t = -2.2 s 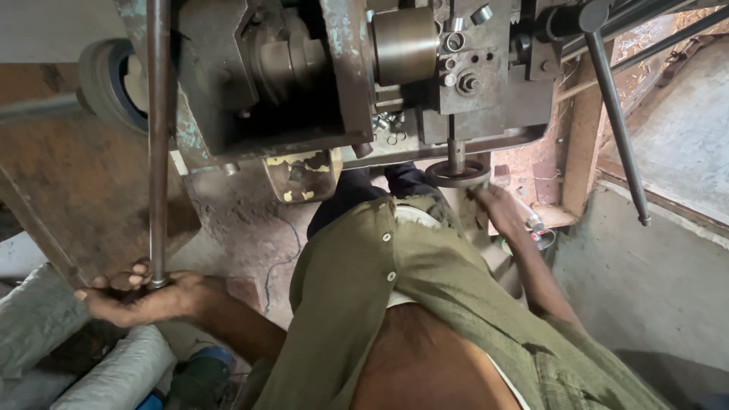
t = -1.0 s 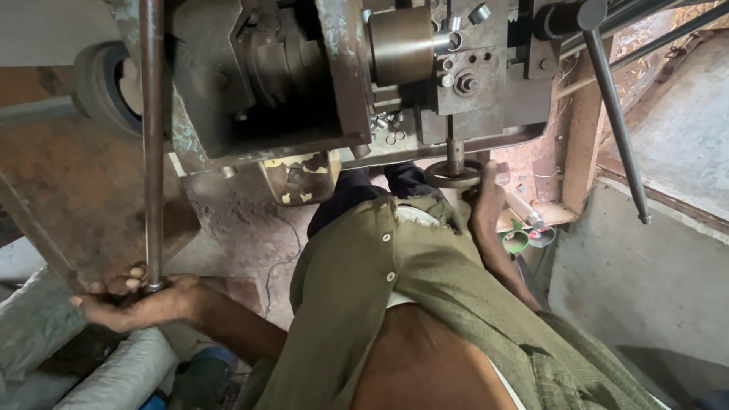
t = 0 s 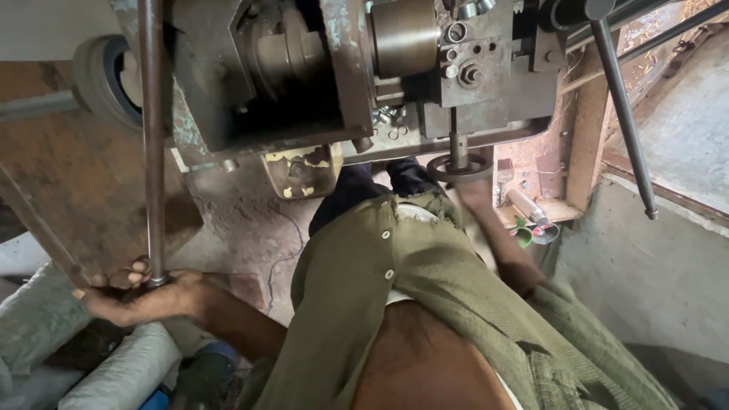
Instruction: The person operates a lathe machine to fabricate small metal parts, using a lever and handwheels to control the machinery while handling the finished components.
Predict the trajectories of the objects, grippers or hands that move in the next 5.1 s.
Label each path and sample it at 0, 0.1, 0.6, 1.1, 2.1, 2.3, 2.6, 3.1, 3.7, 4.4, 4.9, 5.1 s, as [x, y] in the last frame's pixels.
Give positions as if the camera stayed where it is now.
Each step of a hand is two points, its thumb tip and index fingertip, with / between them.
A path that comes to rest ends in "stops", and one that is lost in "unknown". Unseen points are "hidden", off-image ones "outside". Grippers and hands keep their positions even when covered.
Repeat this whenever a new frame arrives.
left hand: [81, 303]/[102, 275] [90, 307]/[93, 283] [114, 291]/[94, 294] [78, 296]/[98, 274] [79, 303]/[104, 278] [81, 299]/[92, 273] [87, 301]/[101, 275] [85, 304]/[100, 274] [80, 296]/[102, 276] [83, 295]/[105, 277] [82, 301]/[105, 280] [103, 301]/[93, 285]
right hand: [447, 167]/[444, 163] [479, 176]/[470, 176] [441, 173]/[450, 168] [434, 181]/[431, 167] [472, 169]/[464, 191] [420, 170]/[425, 163] [460, 191]/[455, 195] [440, 177]/[434, 175] [491, 168]/[470, 167] [494, 167]/[471, 174] [469, 187]/[463, 193] [432, 174]/[429, 169]

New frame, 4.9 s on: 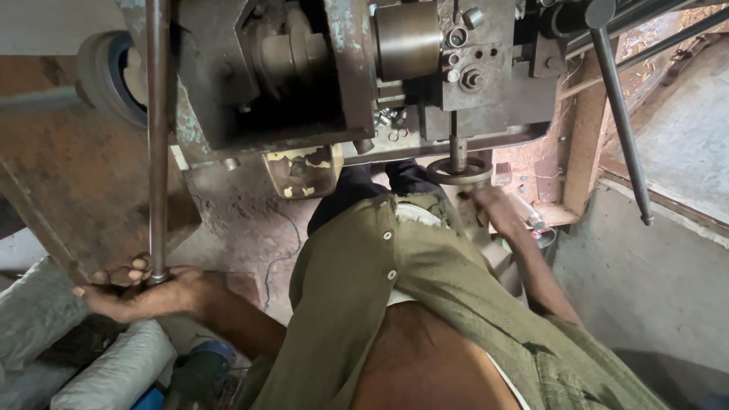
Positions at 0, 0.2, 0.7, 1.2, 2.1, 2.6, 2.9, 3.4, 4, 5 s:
left hand: [81, 298]/[105, 277] [104, 298]/[93, 281] [79, 293]/[97, 271] [75, 293]/[102, 276] [79, 297]/[107, 271] [100, 294]/[90, 278] [114, 298]/[76, 280] [81, 298]/[100, 273] [79, 295]/[102, 274] [141, 289]/[99, 287]
right hand: [470, 191]/[464, 198] [433, 177]/[431, 172] [467, 187]/[459, 185] [491, 171]/[469, 171] [427, 177]/[436, 171] [442, 180]/[438, 176] [448, 188]/[450, 191] [446, 185]/[446, 178] [513, 165]/[478, 181] [448, 184]/[441, 167]

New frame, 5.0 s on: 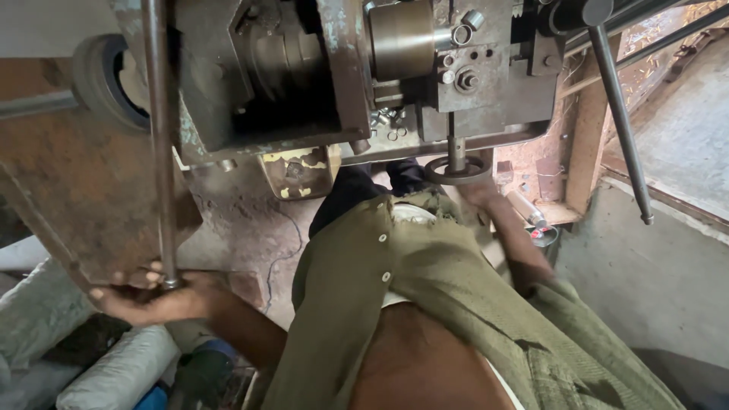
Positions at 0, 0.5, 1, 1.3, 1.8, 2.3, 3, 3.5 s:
left hand: [139, 290]/[98, 288] [73, 296]/[95, 273] [74, 294]/[101, 274] [76, 293]/[97, 274] [80, 294]/[90, 269] [83, 291]/[102, 269] [77, 292]/[93, 270] [74, 296]/[94, 274]
right hand: [447, 183]/[440, 166] [472, 181]/[466, 171] [502, 166]/[476, 163] [511, 162]/[475, 180] [443, 177]/[439, 189] [439, 186]/[438, 180] [451, 166]/[452, 170] [508, 159]/[473, 176]

